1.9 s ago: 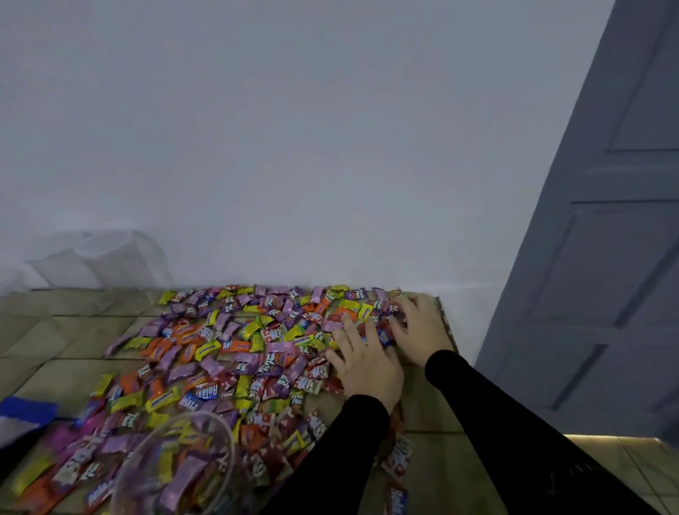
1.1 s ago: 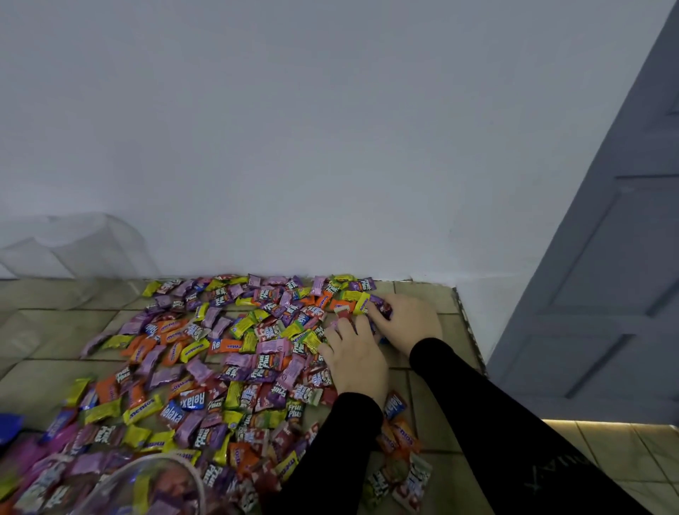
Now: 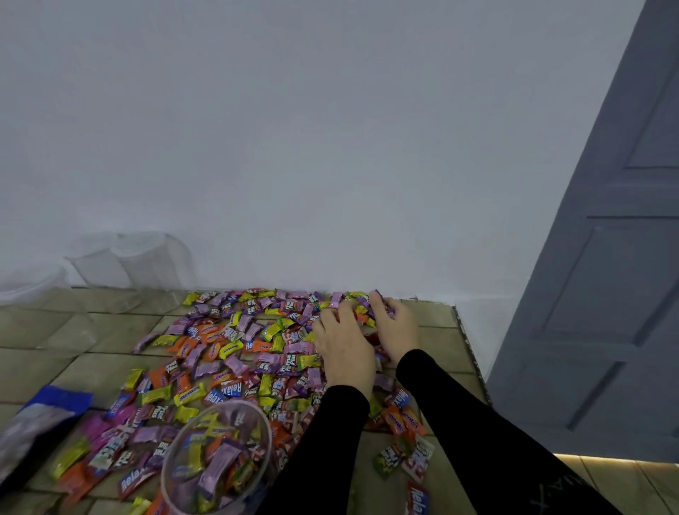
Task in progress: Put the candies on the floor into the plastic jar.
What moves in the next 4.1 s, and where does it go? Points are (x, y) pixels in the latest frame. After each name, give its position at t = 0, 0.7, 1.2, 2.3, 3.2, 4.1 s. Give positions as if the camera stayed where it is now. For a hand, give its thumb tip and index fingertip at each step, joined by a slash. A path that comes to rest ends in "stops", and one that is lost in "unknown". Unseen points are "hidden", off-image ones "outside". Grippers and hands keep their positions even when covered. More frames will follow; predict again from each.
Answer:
handful of candies with purple and red wrappers: (385, 306) (366, 294) (286, 330) (279, 344) (266, 344) (241, 348)
handful of candies with blue and red wrappers: (342, 316) (323, 287) (197, 337) (173, 409) hidden hidden
left hand: (347, 329)/(346, 307) (329, 291)/(327, 270) (205, 319)/(209, 304) (201, 389)/(193, 413) (194, 383)/(217, 359) (187, 380)/(253, 392)
right hand: (371, 291)/(364, 308) (367, 267)/(349, 282) (299, 292)/(274, 310) (288, 321)/(282, 324) (276, 317)/(264, 338) (245, 313)/(235, 331)

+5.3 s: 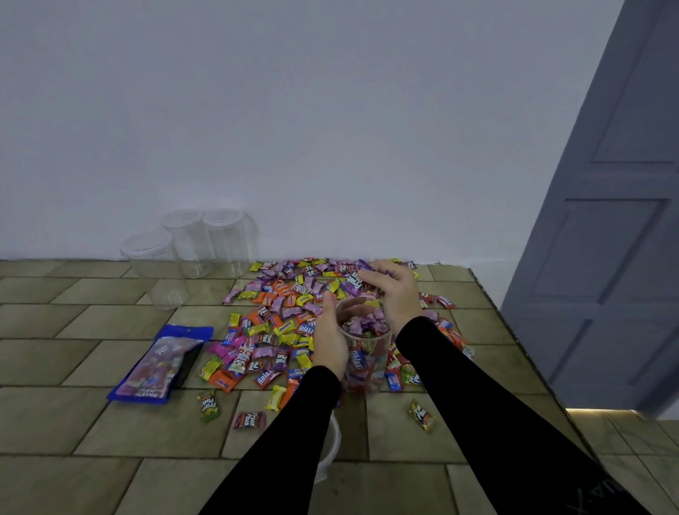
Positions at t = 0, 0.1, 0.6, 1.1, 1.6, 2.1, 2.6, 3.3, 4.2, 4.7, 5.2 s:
handful of candies with purple and red wrappers: (367, 278) (367, 279) (370, 311) (357, 324) hidden hidden hidden hidden hidden hidden hidden
handful of candies with lilac and green wrappers: hidden hidden hidden hidden hidden hidden hidden hidden (415, 296) (424, 290) (433, 285)
handful of mixed wrapped candies: hidden hidden hidden hidden hidden hidden hidden hidden (396, 303) (398, 303) (409, 292)
left hand: (327, 291)/(366, 303) (327, 290)/(364, 302) (328, 291)/(368, 301) (329, 290)/(366, 298) (330, 291)/(368, 303) (337, 277)/(357, 280) (447, 349)/(444, 332) (434, 344)/(420, 331) (411, 305)/(404, 309) (406, 302)/(403, 302) (416, 282)/(409, 284)
right hand: (358, 272)/(370, 285) (358, 274)/(369, 288) (357, 266)/(353, 280) (356, 319)/(359, 316) (353, 328)/(345, 327) (371, 274)/(366, 275) (443, 343)/(439, 326) (430, 339)/(433, 310) (411, 296)/(414, 292) (414, 286)/(414, 284) (421, 280)/(420, 290)

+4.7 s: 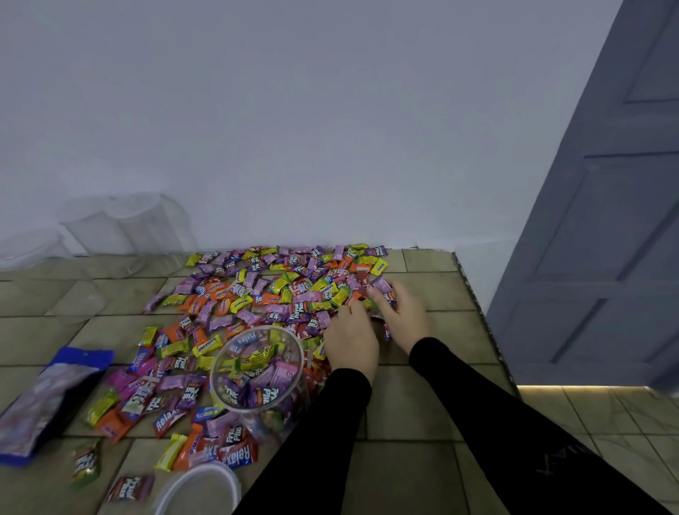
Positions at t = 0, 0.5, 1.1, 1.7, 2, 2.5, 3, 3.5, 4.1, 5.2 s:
open clear plastic jar with candies: (264, 384) (264, 384) (264, 384) (264, 384) (264, 384) (264, 384) (264, 384) (264, 398) (273, 392) (267, 404)
handful of candies with lilac and green wrappers: (384, 291) (388, 291) (418, 272) (342, 257) (323, 257) (293, 273) (290, 275) (293, 276) (261, 289) (241, 369)
handful of mixed wrapped candies: (350, 308) (353, 303) (385, 277) (222, 273) (208, 300) (225, 313) (242, 326) hidden hidden hidden
left hand: (359, 308)/(358, 306) (360, 290)/(356, 290) (389, 250)/(379, 255) (244, 237)/(258, 251) (186, 256)/(220, 274) (200, 265)/(238, 287) (233, 276)/(264, 312) (208, 321)/(277, 343) (229, 328)/(269, 342) (223, 327)/(257, 340)
right hand: (368, 287)/(373, 282) (370, 285)/(372, 297) (406, 254)/(395, 277) (325, 235)/(323, 268) (295, 235)/(320, 246) (279, 253)/(277, 288) (276, 258)/(274, 286) (278, 255)/(280, 282) (237, 275)/(239, 275) (249, 369)/(218, 358)

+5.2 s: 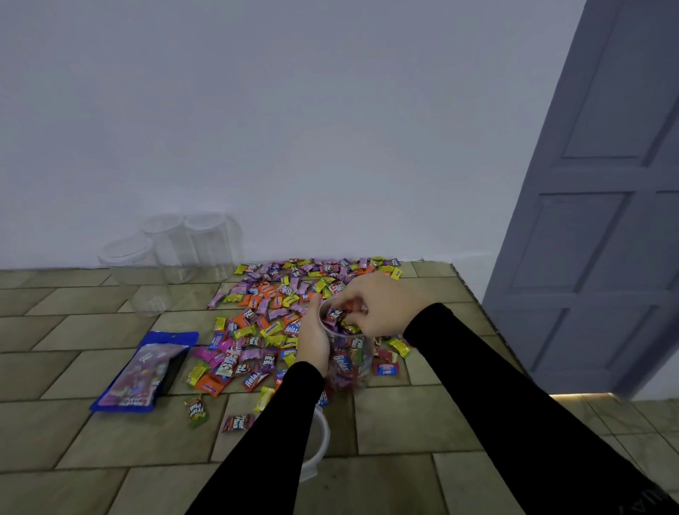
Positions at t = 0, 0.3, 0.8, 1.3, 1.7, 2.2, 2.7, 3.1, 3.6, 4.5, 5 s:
handful of candies with orange and blue wrappers: hidden hidden hidden hidden hidden hidden (408, 327) (399, 306) (402, 301) (438, 261) (390, 262)
handful of candies with yellow wrappers: hidden hidden hidden hidden hidden hidden hidden (378, 310) (379, 309) (423, 251) (357, 256)
left hand: (320, 293)/(346, 299) (319, 296)/(349, 305) (318, 296)/(349, 302) (319, 295)/(342, 301) (331, 260)/(341, 248) (421, 339)/(412, 315) (395, 341)/(395, 315) (387, 323)/(382, 308) (387, 316)/(387, 307) (413, 254)/(417, 238) (360, 255)/(353, 242)
right hand: (348, 314)/(324, 309) (338, 325)/(330, 322) (350, 301)/(338, 294) (355, 313)/(337, 319) (367, 262)/(355, 258) (419, 337)/(412, 319) (404, 330)/(403, 307) (396, 310)/(384, 304) (402, 312)/(393, 307) (434, 260)/(426, 258) (383, 256)/(376, 252)

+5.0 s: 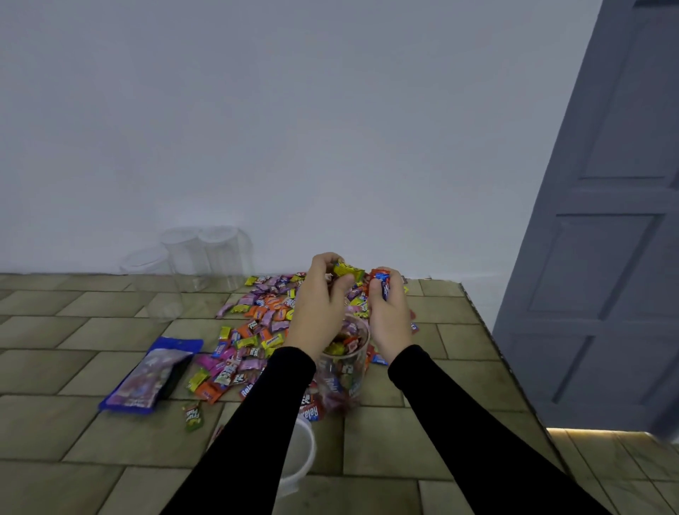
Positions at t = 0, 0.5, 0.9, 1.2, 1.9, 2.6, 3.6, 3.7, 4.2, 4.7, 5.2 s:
open clear plastic jar with candies: (343, 365) (343, 365) (343, 365) (343, 365) (336, 366) (339, 364) (337, 360) (336, 360) (338, 363) (343, 365) (312, 307)
round white-rimmed plastic lid: (295, 449) (295, 449) (295, 449) (295, 449) (295, 449) (295, 449) (295, 449) (295, 449) (279, 454) (286, 432) (271, 362)
handful of candies with orange and blue wrappers: (381, 281) (369, 293) (364, 297) (358, 299) (330, 326) (330, 333) hidden hidden hidden hidden hidden
handful of candies with yellow wrappers: (346, 274) (337, 302) (330, 320) (326, 324) hidden hidden hidden hidden hidden hidden hidden
left hand: (349, 273)/(343, 261) (342, 305)/(335, 288) (337, 320)/(346, 311) (314, 304)/(319, 298) (300, 307)/(344, 320) (300, 306)/(336, 320) (299, 318)/(324, 324) (304, 330)/(318, 334) (282, 409)/(288, 405) (279, 385)/(281, 386) (246, 346)/(246, 342)
right hand: (373, 275)/(368, 271) (368, 286)/(379, 274) (367, 289)/(365, 283) (360, 292)/(358, 287) (337, 313)/(328, 316) (331, 325)/(330, 317) (311, 361)/(348, 298) (309, 369)/(354, 306) (308, 371)/(346, 327) (316, 370)/(347, 329) (286, 305)/(320, 266)

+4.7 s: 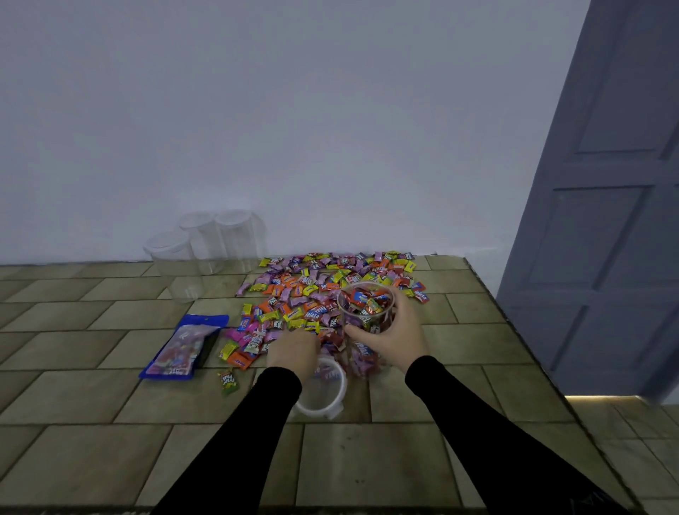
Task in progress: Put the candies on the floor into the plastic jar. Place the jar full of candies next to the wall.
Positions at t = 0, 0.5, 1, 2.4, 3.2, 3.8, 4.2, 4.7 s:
open clear plastic jar with candies: (365, 327) (333, 277) (265, 243) (236, 270) (234, 286) stops
round white-rimmed plastic lid: (319, 385) (301, 325) (216, 282) (213, 305) stops
empty clear plastic jar with lid: (238, 242) (238, 242) (238, 242) (238, 242) (238, 242) (244, 234) (245, 229) (268, 217)
left hand: (308, 347)/(309, 350) (275, 314)/(274, 311) (194, 292)/(201, 280) (193, 295)/(198, 294) (211, 218)/(208, 224) (249, 224)/(231, 207) (250, 217)/(234, 199) (278, 187)/(254, 171)
right hand: (346, 328)/(371, 291) (315, 271)/(342, 236) (240, 234)/(266, 209) (199, 260)/(227, 239) (233, 248)/(246, 228) (229, 241)/(246, 221) (227, 228)/(247, 209) (255, 211)/(275, 189)

